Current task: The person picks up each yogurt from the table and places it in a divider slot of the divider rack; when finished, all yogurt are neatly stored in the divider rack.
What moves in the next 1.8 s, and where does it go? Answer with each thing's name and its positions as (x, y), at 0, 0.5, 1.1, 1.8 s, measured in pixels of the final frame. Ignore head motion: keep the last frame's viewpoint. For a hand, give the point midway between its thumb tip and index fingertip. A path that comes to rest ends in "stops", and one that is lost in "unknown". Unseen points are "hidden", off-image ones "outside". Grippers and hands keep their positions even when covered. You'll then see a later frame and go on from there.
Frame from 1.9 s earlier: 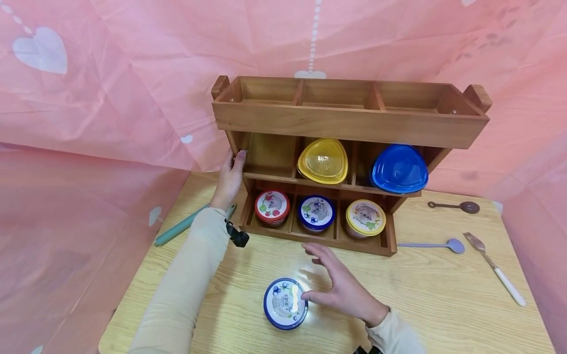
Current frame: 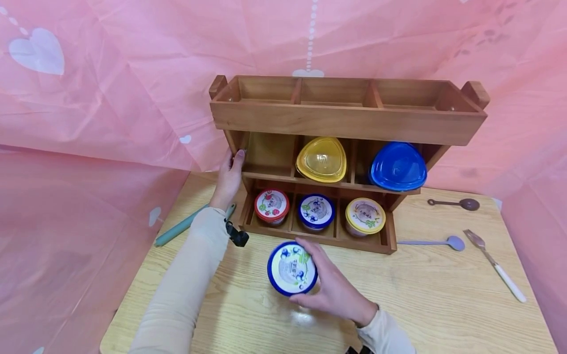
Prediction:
blueberry yogurt cup with blue-rimmed lid: (292, 268) (273, 215) (255, 163) (261, 155)
right hand: (301, 268) (283, 216) (266, 163) (271, 151)

